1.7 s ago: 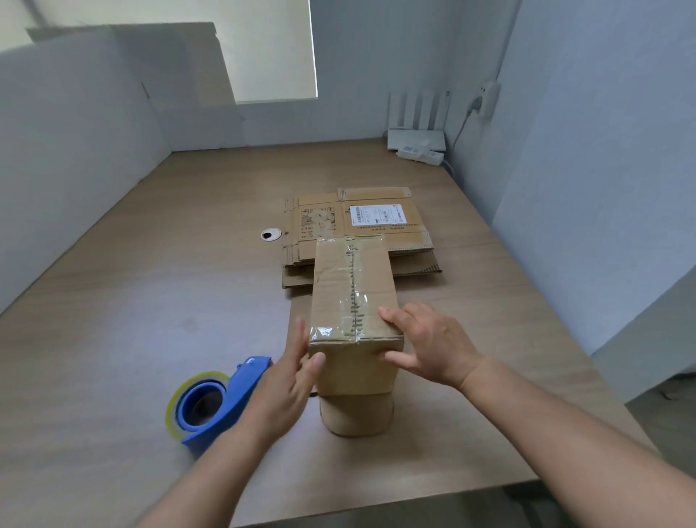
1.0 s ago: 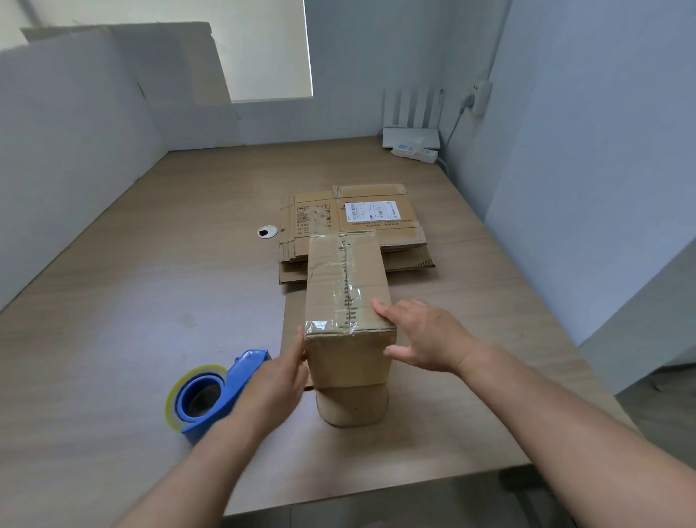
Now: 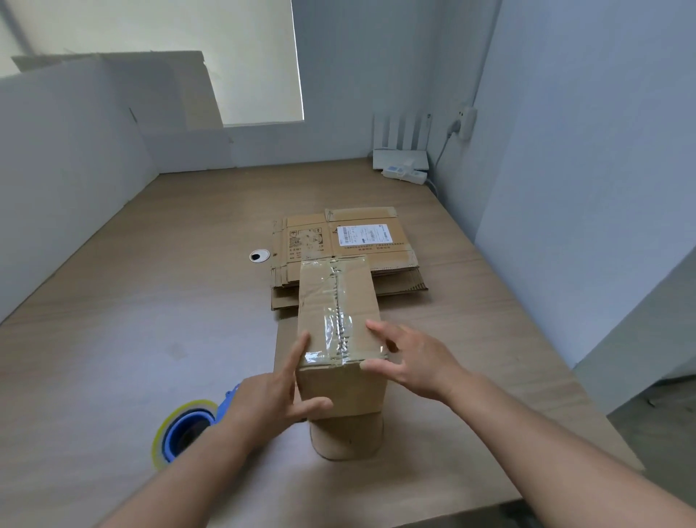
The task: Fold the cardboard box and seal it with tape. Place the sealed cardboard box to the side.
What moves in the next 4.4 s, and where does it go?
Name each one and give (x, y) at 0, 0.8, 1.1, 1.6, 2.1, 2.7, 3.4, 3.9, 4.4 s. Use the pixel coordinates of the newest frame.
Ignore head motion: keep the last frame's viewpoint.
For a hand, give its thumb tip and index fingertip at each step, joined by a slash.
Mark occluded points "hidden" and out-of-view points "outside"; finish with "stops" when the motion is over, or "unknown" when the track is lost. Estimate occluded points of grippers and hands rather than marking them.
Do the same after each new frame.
plain cardboard box with rounded flaps: (340, 351) (369, 300) (357, 306) (355, 338) (134, 354) hidden hidden outside hidden
left hand: (338, 400)/(308, 329) (290, 243)/(333, 272) (265, 269)/(317, 287) (292, 344)/(304, 336) (65, 406)/(80, 392) unknown
right hand: (361, 360)/(365, 315) (438, 243)/(397, 253) (423, 269)/(393, 300) (420, 300)/(430, 321) (224, 292)/(250, 312) outside outside outside outside

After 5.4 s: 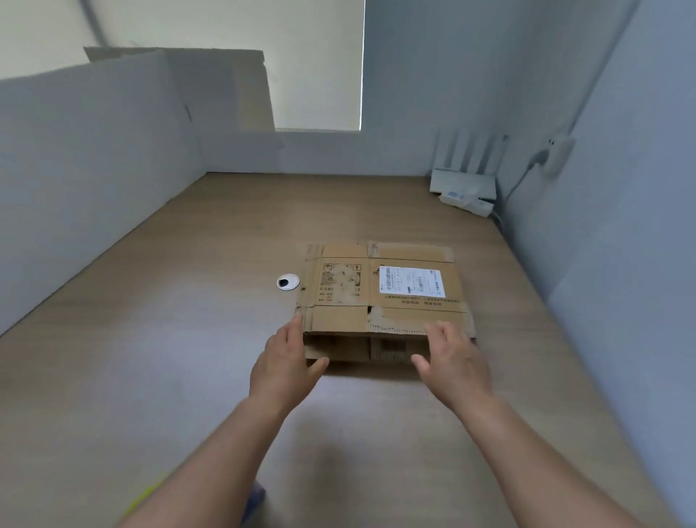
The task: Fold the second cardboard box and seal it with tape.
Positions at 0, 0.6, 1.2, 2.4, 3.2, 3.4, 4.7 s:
printed cardboard box with white label: (381, 288) (380, 295) (380, 299) (383, 410) (369, 413) (370, 417) (387, 445)
left hand: (325, 348)/(297, 303) (345, 313)/(317, 281) (279, 307)/(280, 337) (328, 524)/(320, 404) (325, 427)/(320, 396) (326, 411)/(294, 353) (347, 419)/(327, 403)
right hand: (412, 346)/(425, 318) (427, 324)/(466, 303) (446, 339)/(476, 299) (426, 469)/(435, 450) (418, 378)/(431, 329) (422, 387)/(437, 344) (448, 433)/(460, 398)

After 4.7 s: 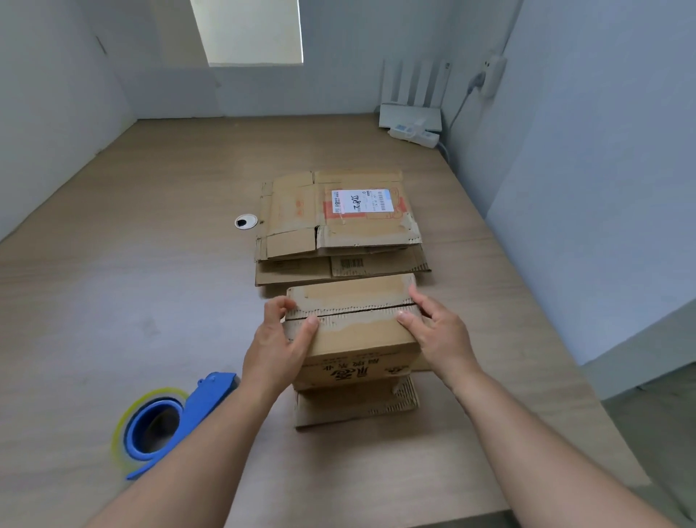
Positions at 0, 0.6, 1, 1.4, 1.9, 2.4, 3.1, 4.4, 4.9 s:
blue tape dispenser: (174, 422) (174, 422) (174, 422) (172, 423) (312, 322) (338, 317) (339, 314) (350, 288) (361, 284)
left hand: (312, 314)/(293, 304) (301, 312)/(288, 301) (234, 345)/(211, 340) (223, 411)/(174, 415) (332, 317)/(305, 303) (340, 330)/(309, 306) (339, 324)/(313, 301) (361, 291)/(322, 292) (365, 291)/(325, 291)
right hand: (399, 313)/(408, 288) (378, 318)/(387, 280) (380, 316)/(387, 287) (380, 316)/(387, 287) (381, 315)/(388, 286) (384, 301)/(373, 267) (367, 288)/(369, 299) (415, 306)/(414, 311) (424, 293)/(417, 305)

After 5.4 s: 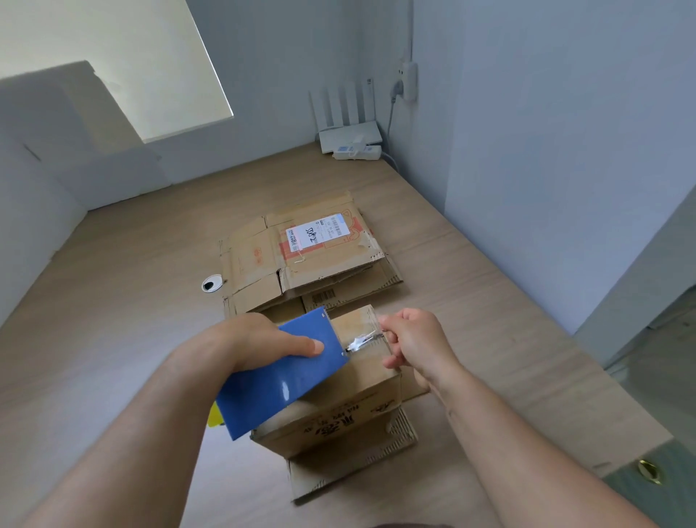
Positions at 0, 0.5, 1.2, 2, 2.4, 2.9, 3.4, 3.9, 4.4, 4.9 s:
printed cardboard box with white label: (332, 401) (332, 401) (330, 406) (315, 397) (316, 400) (315, 402) (312, 405) (308, 400) (304, 401) (303, 403)
blue tape dispenser: (280, 373) (288, 361) (286, 362) (105, 485) (111, 494) (94, 510) (121, 467) (158, 450) (157, 462) (157, 462)
left hand: (321, 342)/(282, 360) (328, 340)/(291, 348) (330, 340)/(290, 345) (141, 467)/(147, 494) (154, 467)/(166, 484) (132, 481)/(143, 493) (162, 428)/(138, 444) (181, 439)/(159, 448) (250, 367)/(214, 386) (227, 377)/(202, 363)
right hand: (382, 319)/(385, 332) (390, 333)/(395, 342) (383, 316)/(380, 349) (362, 316)/(375, 348) (357, 317)/(371, 341) (354, 319)/(368, 344) (359, 318)/(364, 351) (358, 321)/(361, 342) (330, 324)/(358, 344) (345, 318)/(355, 348)

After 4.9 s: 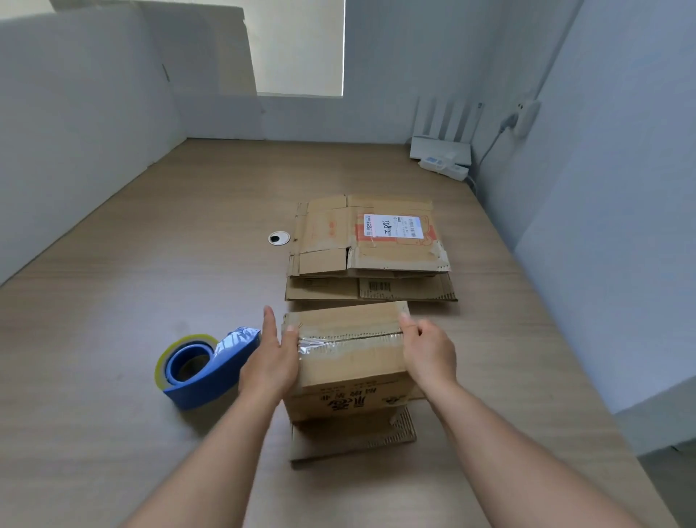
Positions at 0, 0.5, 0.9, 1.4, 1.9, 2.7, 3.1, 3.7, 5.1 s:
printed cardboard box with white label: (349, 368) (338, 379) (347, 346) (346, 355) (342, 343) (355, 353) (355, 353) (355, 353) (334, 342)
blue tape dispenser: (207, 368) (207, 368) (207, 368) (207, 368) (206, 363) (293, 346) (302, 377) (168, 393) (228, 398)
left hand: (290, 320)/(269, 300) (349, 440)/(292, 346) (362, 393)/(304, 330) (259, 369)/(241, 327) (244, 361)/(212, 364) (282, 383)/(289, 351) (309, 393)/(301, 356) (192, 388)/(187, 377) (278, 360)/(232, 370)
right hand: (408, 310)/(408, 340) (323, 299)/(369, 275) (341, 377)/(338, 343) (355, 404)/(342, 341) (357, 393)/(340, 334) (330, 316)/(326, 287) (352, 302)/(352, 310) (418, 335)/(415, 346) (377, 346)/(381, 359)

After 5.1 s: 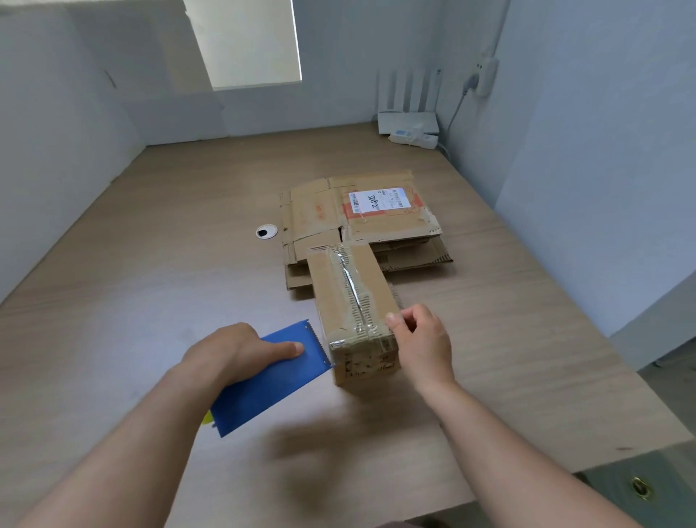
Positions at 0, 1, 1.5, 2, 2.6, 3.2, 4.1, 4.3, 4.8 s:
printed cardboard box with white label: (353, 312) (351, 319) (353, 310) (361, 313) (364, 312) (360, 306) (421, 316) (438, 303) (404, 309)
blue tape dispenser: (270, 378) (244, 374) (247, 388) stops
left hand: (299, 342)/(255, 361) (263, 377)/(239, 373) (330, 313)/(304, 293) (361, 339)/(336, 286) (336, 350)/(340, 285) (359, 343)/(335, 294) (367, 313)/(332, 290) (408, 319)/(358, 296) (411, 330)/(366, 301)
right hand: (390, 312)/(396, 324) (387, 309)/(387, 315) (366, 307)/(387, 320) (375, 339)/(364, 280) (391, 334)/(357, 286) (377, 357)/(375, 299) (447, 314)/(418, 256) (453, 272)/(465, 260) (394, 321)/(380, 285)

